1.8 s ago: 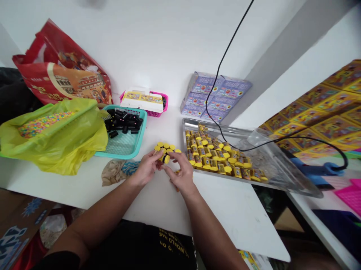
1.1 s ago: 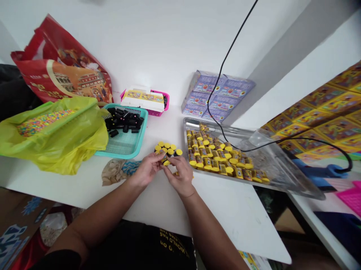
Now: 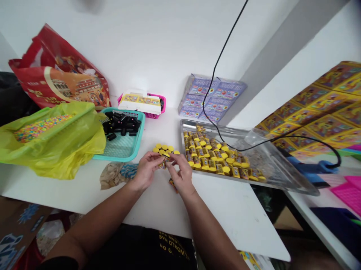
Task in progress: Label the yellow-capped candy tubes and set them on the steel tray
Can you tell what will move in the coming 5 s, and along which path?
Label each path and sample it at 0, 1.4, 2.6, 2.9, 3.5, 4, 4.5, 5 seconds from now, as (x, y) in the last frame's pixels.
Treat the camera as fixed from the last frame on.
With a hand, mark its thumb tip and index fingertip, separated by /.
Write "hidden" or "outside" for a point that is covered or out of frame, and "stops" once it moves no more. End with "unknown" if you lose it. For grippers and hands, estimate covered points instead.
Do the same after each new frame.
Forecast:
yellow printed label sleeve: (164, 161) (162, 169) (162, 159) (162, 159) (165, 158) (163, 156) (163, 158) (161, 157)
left hand: (164, 157)/(160, 155) (166, 160)/(162, 161) (161, 153)/(162, 155) (162, 155)/(163, 157) (165, 156)/(168, 158) (165, 157)/(164, 154) stops
right hand: (167, 164)/(168, 155) (165, 165)/(166, 164) (164, 165)/(162, 157) (166, 164)/(163, 159) (168, 164)/(165, 158) (169, 165)/(165, 164) (164, 167)/(167, 156) (164, 166)/(166, 155)

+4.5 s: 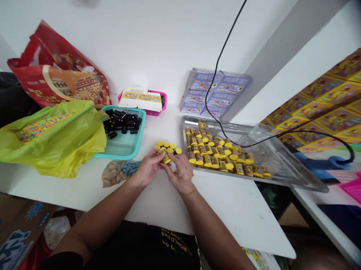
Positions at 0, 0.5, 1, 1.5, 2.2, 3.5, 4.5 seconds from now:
black candy tube with yellow cap: (166, 157) (165, 159) (165, 158) (163, 161) (165, 163) (173, 157) (172, 156)
yellow printed label sleeve: (164, 155) (161, 155) (161, 157) (161, 162) (163, 164) (171, 160) (168, 158)
right hand: (165, 164)/(168, 153) (165, 164)/(167, 153) (166, 163)/(168, 153) (167, 161)/(165, 156) (169, 158)/(169, 162) (174, 157)/(178, 153) (171, 162)/(173, 152)

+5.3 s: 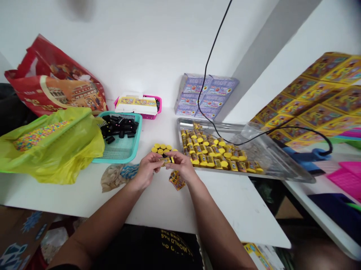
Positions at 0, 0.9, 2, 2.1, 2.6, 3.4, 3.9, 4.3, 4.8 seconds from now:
black candy tube with yellow cap: (169, 160) (166, 160) (165, 163) (163, 160) (176, 154) (166, 160) (166, 158) (166, 161) (165, 164)
yellow printed label sleeve: (165, 160) (160, 163) (159, 164) (157, 163) (158, 161) stops
left hand: (165, 161)/(160, 158) (163, 156)/(160, 160) (165, 160)/(164, 157) (163, 158)/(162, 155) (158, 157)/(162, 154) stops
right hand: (166, 166)/(167, 155) (165, 166)/(166, 156) (160, 167)/(164, 160) (159, 165)/(164, 158) (174, 158)/(176, 151) (165, 163)/(166, 159) (165, 162)/(167, 157) (165, 163)/(165, 157) (162, 166)/(160, 157)

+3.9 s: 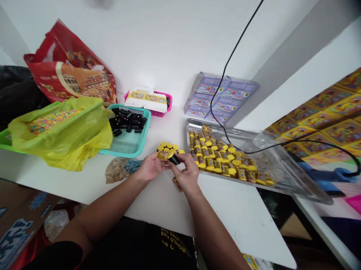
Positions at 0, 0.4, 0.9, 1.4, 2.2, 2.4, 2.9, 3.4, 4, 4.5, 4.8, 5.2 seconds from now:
left hand: (162, 154)/(169, 153) (164, 153)/(171, 153) (163, 154)/(168, 155) (156, 151)/(161, 158) (152, 165)/(150, 157) (164, 160)/(161, 154) (167, 155)/(162, 157) (164, 151)/(161, 156) (163, 152)/(160, 157) (164, 152)/(163, 156) (164, 153)/(165, 157) (163, 150)/(165, 157)
right hand: (172, 162)/(175, 156) (172, 163)/(174, 156) (168, 165)/(167, 156) (169, 162)/(170, 156) (166, 162)/(168, 156) (166, 163)/(170, 156) (170, 163)/(173, 156) (172, 162)/(177, 158) (172, 163)/(175, 157) (171, 163)/(173, 159) stops

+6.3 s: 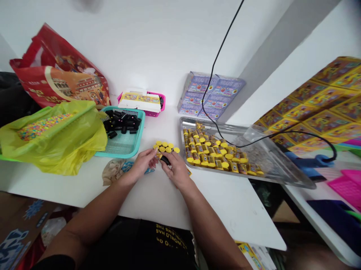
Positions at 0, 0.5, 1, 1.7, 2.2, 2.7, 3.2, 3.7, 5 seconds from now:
left hand: (157, 149)/(158, 157) (157, 150)/(157, 156) (155, 149)/(155, 150) (161, 153)/(160, 155) (161, 153)/(161, 153) (161, 155)/(162, 152) (163, 156)/(163, 156) (160, 153)/(162, 153) (165, 162)/(164, 158)

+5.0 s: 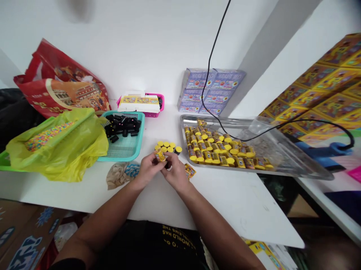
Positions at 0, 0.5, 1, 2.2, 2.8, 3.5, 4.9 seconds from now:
left hand: (167, 162)/(165, 159) (161, 157)/(161, 153) (160, 153)/(160, 152) (160, 155)/(162, 152) (164, 159)/(162, 152) (158, 152)/(160, 158) (161, 154)/(162, 159)
right hand: (162, 165)/(164, 154) (160, 164)/(165, 157) (162, 162)/(163, 156) (160, 164)/(163, 162) (159, 164)/(162, 161) (163, 161)/(164, 160) (169, 154)/(164, 161)

